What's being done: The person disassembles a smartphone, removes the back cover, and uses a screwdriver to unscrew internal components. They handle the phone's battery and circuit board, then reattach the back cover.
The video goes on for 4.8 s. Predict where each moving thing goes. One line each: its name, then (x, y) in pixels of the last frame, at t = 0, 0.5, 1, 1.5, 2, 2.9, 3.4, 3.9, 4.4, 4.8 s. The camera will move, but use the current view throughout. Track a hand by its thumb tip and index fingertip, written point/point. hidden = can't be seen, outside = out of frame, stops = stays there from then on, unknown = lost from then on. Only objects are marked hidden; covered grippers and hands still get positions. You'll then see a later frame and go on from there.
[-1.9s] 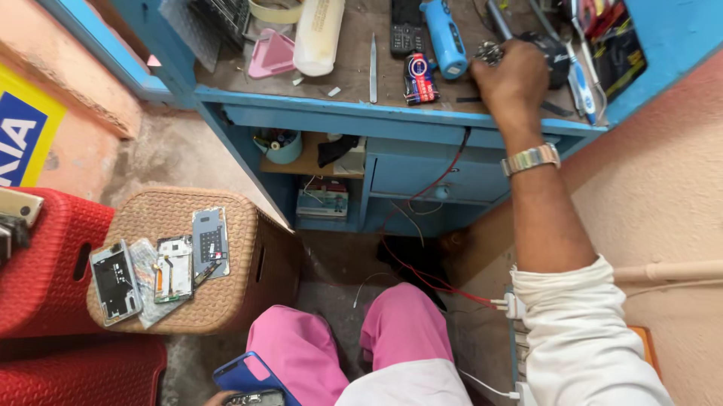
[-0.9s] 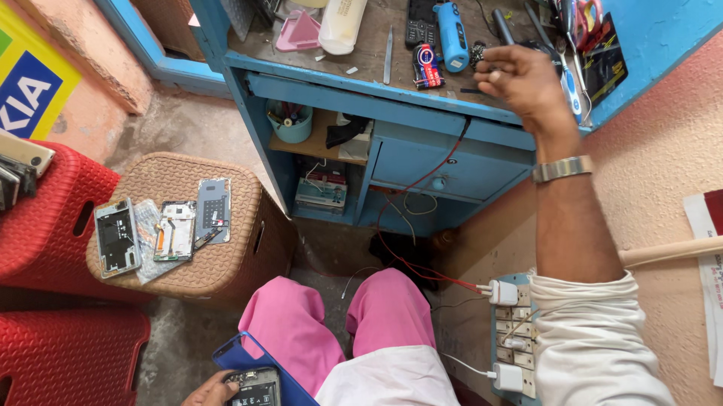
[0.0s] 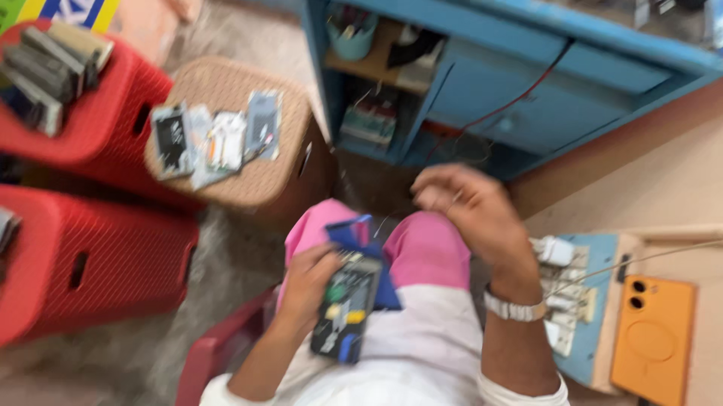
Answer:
opened black smartphone: (346, 308) (363, 337) (336, 323) (328, 281) (325, 268) (350, 280) (355, 272) (371, 273) (374, 292) (376, 299)
blue phone back cover: (368, 262) (400, 287) (542, 181) outside outside hidden hidden hidden hidden hidden
left hand: (335, 263)/(341, 268) (364, 286)/(381, 279) (328, 276)/(337, 282) (315, 261)/(324, 263) (314, 258)/(317, 252) (339, 239)/(342, 245) (342, 229)/(346, 236) (352, 229)/(364, 232) (358, 248)/(371, 244) (360, 252)/(373, 253)
right hand: (438, 192)/(433, 177) (415, 266)/(403, 261) (571, 173)/(568, 149) outside outside unknown

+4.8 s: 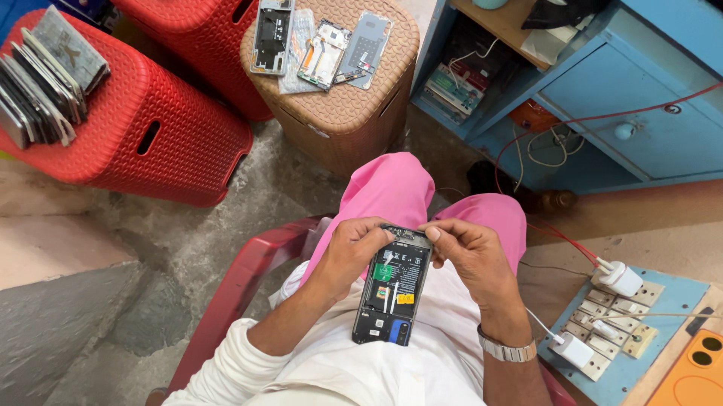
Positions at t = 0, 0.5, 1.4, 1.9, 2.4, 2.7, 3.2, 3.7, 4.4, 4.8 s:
opened black smartphone: (392, 286) (393, 290) (397, 293) (397, 292) (395, 292) (396, 295) (395, 294) (394, 280) (378, 258) (374, 257)
small black phone speaker module: (350, 76) (350, 76) (350, 76) (350, 76) (350, 76) (350, 76) (350, 76) (350, 76) (350, 76) (375, 102)
left hand: (390, 235)/(403, 240) (392, 239)/(405, 243) (395, 245)/(411, 247) (395, 243)/(408, 247) (392, 237)/(402, 247) (392, 239)/(399, 251) (391, 242)/(402, 253) (389, 240)/(407, 233) (368, 221)/(382, 206) (364, 222)/(376, 206)
right hand: (433, 232)/(422, 231) (436, 238)/(423, 236) (434, 252)/(426, 242) (436, 244)/(426, 239) (430, 240)/(421, 238) (430, 241)/(422, 240) (430, 243)/(422, 241) (430, 229)/(421, 226) (365, 79)/(361, 67) (363, 75)/(362, 72)

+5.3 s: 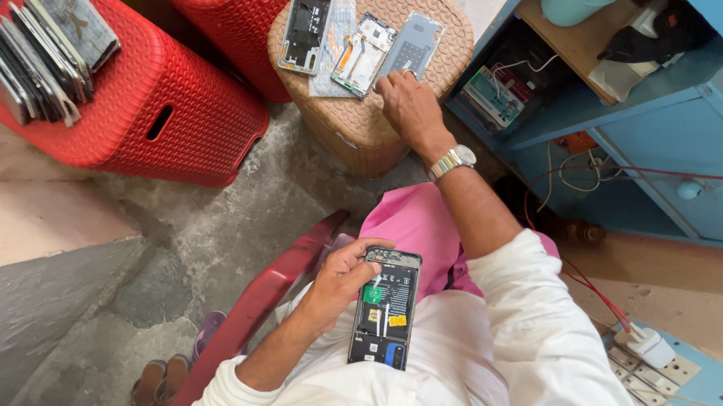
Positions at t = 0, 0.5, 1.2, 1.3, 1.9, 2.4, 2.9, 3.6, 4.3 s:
opened black smartphone: (384, 309) (398, 329) (409, 362) (410, 363) (418, 367) stops
small black phone speaker module: (436, 171) (475, 237) (484, 324) (486, 323) (449, 318) (446, 316) (446, 316) (445, 318) (437, 318)
left hand: (377, 268)/(393, 250) (408, 282)/(412, 275) (427, 310)/(429, 312) (429, 313)/(432, 312) (406, 315)/(441, 298) (410, 317)/(443, 294) (419, 306)/(444, 301) (422, 309)/(445, 307) (431, 318)/(440, 316)
right hand: (389, 96)/(384, 88) (483, 233)/(481, 204) (498, 335)/(499, 310) (492, 336)/(493, 309) (459, 341)/(470, 318) (457, 337)/(467, 313) (451, 334)/(459, 309) (452, 336)/(458, 310) (468, 326)/(461, 306)

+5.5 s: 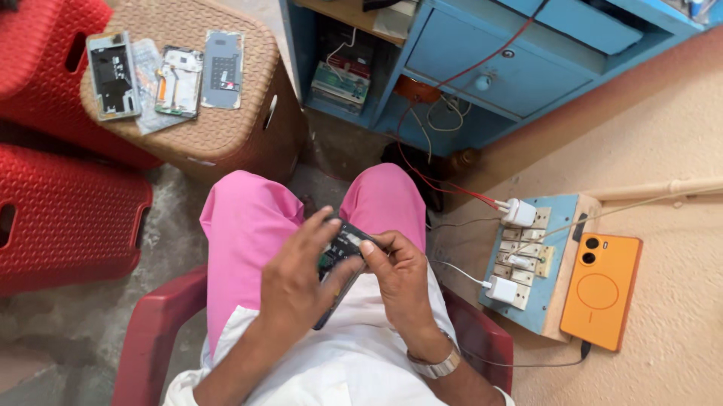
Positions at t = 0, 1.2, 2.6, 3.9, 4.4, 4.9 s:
opened black smartphone: (338, 268) (324, 243) (318, 244) (313, 272) (298, 278) (284, 244)
red charging cable: (429, 90) (431, 89) (431, 95) (443, 184) (380, 198) (356, 158)
left hand: (357, 264)/(333, 221) (336, 256)/(327, 215) (335, 256)/(326, 214) (329, 298)/(342, 262) (303, 268)/(314, 226) (260, 219)/(299, 201)
right hand: (366, 245)/(363, 244) outside outside/(549, 3) (361, 260)/(362, 243) (412, 165)/(413, 132) (396, 208)/(390, 203)

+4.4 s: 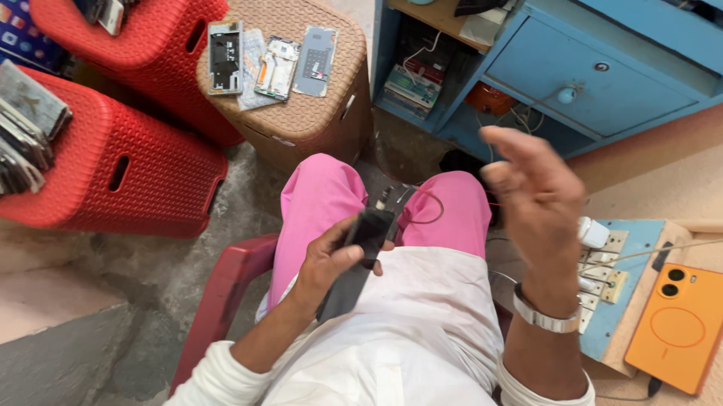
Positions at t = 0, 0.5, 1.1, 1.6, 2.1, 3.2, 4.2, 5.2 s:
opened black smartphone: (355, 264) (346, 231) (349, 218) (347, 219) (351, 237) (366, 228) (410, 222) (390, 249)
small black phone speaker module: hidden hidden hidden hidden hidden hidden (445, 183) (413, 207)
red charging cable: (438, 205) (418, 163) (418, 147) (416, 151) (420, 159) (500, 202) (508, 198) (508, 198)
left hand: (361, 255)/(375, 220) (330, 205)/(364, 195) (332, 191)/(367, 179) (330, 192)/(364, 180) (356, 225)/(366, 190) (380, 241)/(383, 208) (260, 311)/(262, 300) (336, 248)/(337, 238)
right hand: (482, 174)/(487, 143) (451, 218)/(445, 212) (450, 215)/(447, 210) (450, 212)/(447, 208) (379, 176)/(371, 175) (520, 126)/(510, 132) (459, 191)/(447, 196) (427, 213)/(418, 218)

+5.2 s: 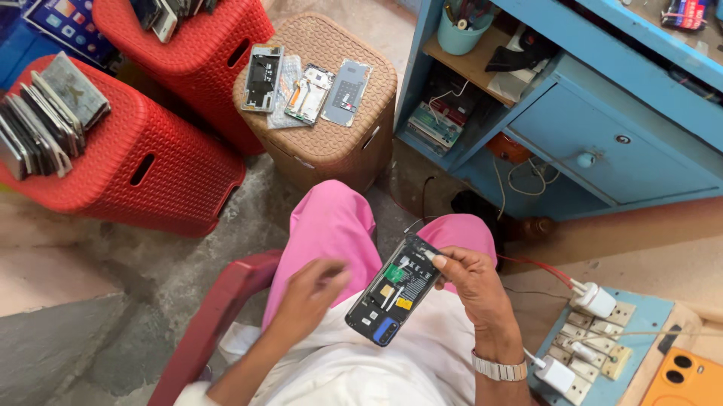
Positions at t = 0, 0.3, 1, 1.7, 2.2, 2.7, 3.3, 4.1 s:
opened black smartphone: (395, 290) (380, 313) (370, 305) (360, 269) (362, 269) (349, 264) stops
small black phone speaker module: (425, 251) (408, 273) (388, 260) (371, 239) (372, 239) (355, 241) stops
left hand: (342, 281)/(344, 270) (403, 274)/(412, 280) (386, 262)/(400, 268) (369, 241)/(381, 249) (370, 241)/(382, 249) (352, 244)/(364, 248) (353, 249)/(365, 252) (354, 250)/(365, 253)
right hand: (437, 260)/(428, 262) (421, 281)/(413, 282) (416, 265)/(411, 271) (668, 26)/(662, 32) outside outside outside outside

